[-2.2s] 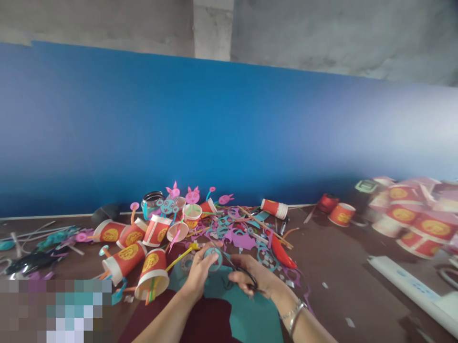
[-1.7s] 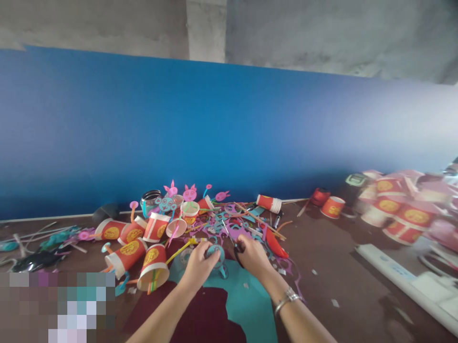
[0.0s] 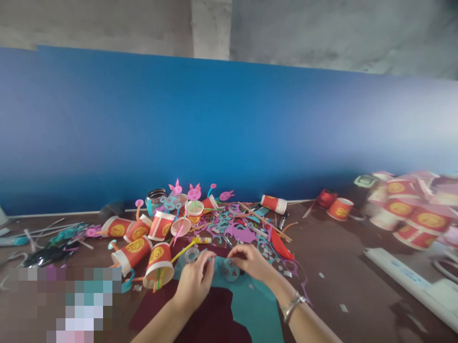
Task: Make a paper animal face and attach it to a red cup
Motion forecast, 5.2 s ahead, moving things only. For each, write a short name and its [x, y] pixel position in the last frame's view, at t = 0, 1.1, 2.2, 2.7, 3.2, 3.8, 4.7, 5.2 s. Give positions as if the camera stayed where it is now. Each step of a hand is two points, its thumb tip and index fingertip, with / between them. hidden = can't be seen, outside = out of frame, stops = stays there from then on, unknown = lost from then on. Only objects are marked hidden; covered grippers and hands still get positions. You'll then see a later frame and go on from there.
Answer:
red paper cup with yellow, green and orange straws: [159, 265] [161, 260] [225, 253] [226, 253] [226, 250] [228, 247] [230, 244] [214, 241]
left hand: [213, 261]/[217, 259] [161, 277]/[163, 274] [224, 222]/[215, 233] [226, 229]/[225, 236] [223, 223]/[224, 230] [221, 223]/[224, 225] [216, 228]/[218, 227] [216, 231]/[207, 222]
right hand: [231, 261]/[227, 262] [235, 254]/[229, 255] [227, 269]/[219, 244] [225, 267]/[221, 235] [225, 261]/[222, 234] [226, 258]/[224, 235] [226, 259]/[226, 234] [234, 241]/[232, 238]

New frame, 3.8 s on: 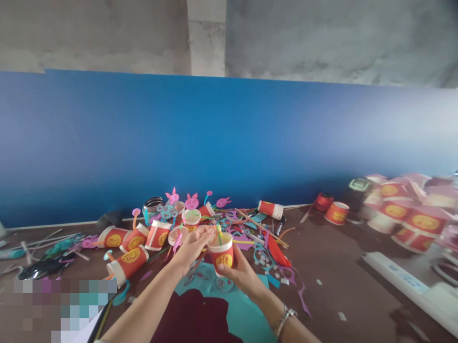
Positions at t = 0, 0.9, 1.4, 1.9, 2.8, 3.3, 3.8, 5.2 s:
red paper cup with yellow, green and orange straws: [221, 254] [223, 250] [208, 248] [212, 244] [206, 243] stops
left hand: [215, 230]/[218, 232] [210, 235]/[213, 234] [210, 239]/[203, 230] [208, 244]/[198, 234] [199, 240]/[200, 228] [213, 280]/[226, 268] [211, 276]/[223, 266] [200, 266]/[211, 247]
right hand: [219, 266]/[219, 242] [220, 266]/[221, 241] [230, 248]/[227, 245] [247, 243]/[244, 241] [239, 251]/[232, 245] [239, 255]/[230, 253] [244, 252]/[234, 249] [230, 218]/[228, 218]

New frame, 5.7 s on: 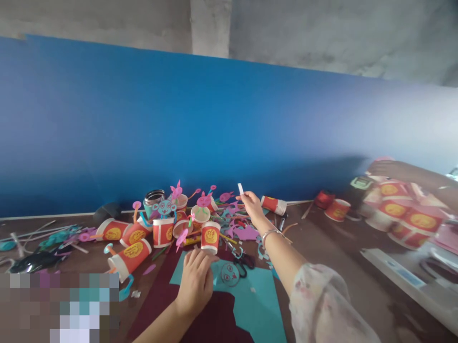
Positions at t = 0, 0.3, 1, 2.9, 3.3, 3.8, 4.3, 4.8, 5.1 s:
red paper cup with yellow, green and orange straws: [210, 237] [210, 237] [210, 237] [210, 237] [210, 237] [210, 237] [210, 237] [220, 249] [228, 255]
white strip of double-sided tape: [241, 191] [245, 199] [228, 230] [226, 245] [243, 235] hidden hidden hidden hidden
left hand: [208, 268]/[220, 262] [212, 266]/[223, 264] [213, 253]/[211, 234] [222, 255]/[225, 259] [212, 250]/[216, 252] [221, 255]/[226, 255] [211, 249]/[204, 233] [221, 251]/[212, 236] [222, 260]/[216, 236]
right hand: [242, 193]/[239, 196] [245, 203]/[244, 205] [234, 258]/[228, 258] [232, 257]/[231, 268] [247, 239]/[243, 247] [235, 254]/[231, 250] [232, 254]/[228, 247] [232, 254]/[231, 252] [238, 244]/[237, 248]

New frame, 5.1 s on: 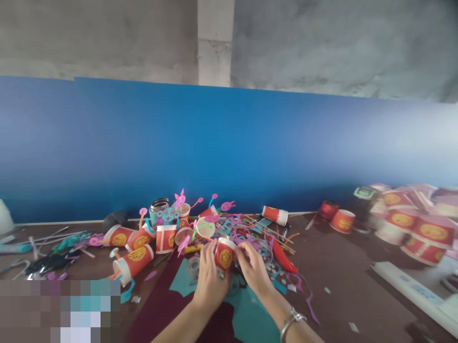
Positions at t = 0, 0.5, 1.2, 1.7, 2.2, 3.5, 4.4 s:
red paper cup with yellow, green and orange straws: [225, 254] [228, 255] [233, 261] [237, 271] [234, 273] [237, 270] [234, 273]
left hand: [221, 267]/[216, 241] [222, 271]/[219, 241] [229, 276]/[228, 244] [234, 247]/[240, 238] [232, 244]/[236, 246] [232, 249]/[235, 237] [233, 247]/[233, 236]
right hand: [237, 249]/[236, 253] [242, 245]/[238, 247] [243, 244]/[242, 247] [243, 246]/[239, 249] [238, 249]/[234, 245] [244, 243]/[241, 242] [241, 249]/[239, 252]

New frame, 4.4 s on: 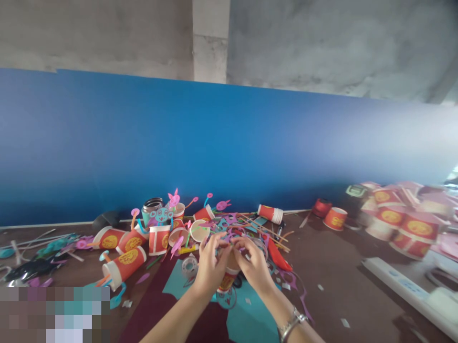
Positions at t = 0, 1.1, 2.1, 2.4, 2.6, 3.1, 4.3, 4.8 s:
round teal paper animal face: [227, 297] [227, 297] [227, 297] [227, 297] [227, 297] [227, 297] [224, 294] [233, 289]
red paper cup with yellow, green and orange straws: [228, 274] [233, 288] [229, 274] [230, 274] [230, 274] [229, 274] [206, 259] [208, 260]
left hand: [227, 247]/[228, 236] [237, 252]/[235, 260] [228, 248]/[228, 255] [227, 251]/[227, 257] [225, 252]/[226, 256] [225, 252]/[228, 256] [209, 240]/[209, 238] [216, 242]/[213, 241]
right hand: [235, 249]/[234, 252] [240, 255]/[241, 258] [233, 250]/[231, 254] [232, 251]/[231, 256] [232, 251]/[231, 257] [234, 253]/[233, 261] [230, 298]/[229, 284] [238, 280]/[239, 275]

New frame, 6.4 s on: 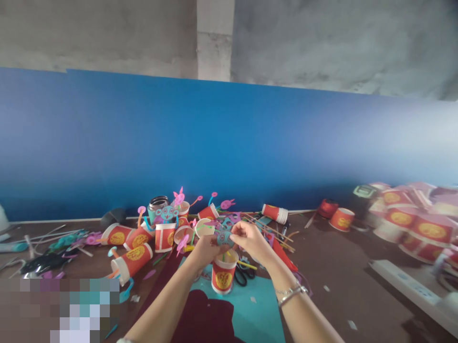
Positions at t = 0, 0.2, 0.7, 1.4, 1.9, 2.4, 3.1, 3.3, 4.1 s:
round teal paper animal face: [225, 232] [225, 232] [223, 235] [197, 233] [182, 223] [189, 223] [198, 219] [211, 221] [235, 217]
red paper cup with yellow, green and orange straws: [224, 272] [224, 272] [223, 273] [190, 271] [181, 260] [184, 257] [209, 250] [217, 253] [234, 247]
left hand: [233, 246]/[230, 247] [232, 247]/[231, 247] [233, 245]/[231, 246] [204, 240]/[206, 242] [190, 230]/[195, 230] [192, 225]/[196, 227] [205, 218]/[205, 228] [211, 219]/[212, 229] [224, 231]/[221, 234]
right hand: [231, 237]/[233, 235] [231, 237]/[233, 235] [231, 238]/[232, 236] [220, 243]/[213, 234] [214, 231]/[205, 227] [209, 216]/[202, 210] [227, 255]/[219, 245] [217, 266]/[215, 244] [231, 257]/[235, 234]

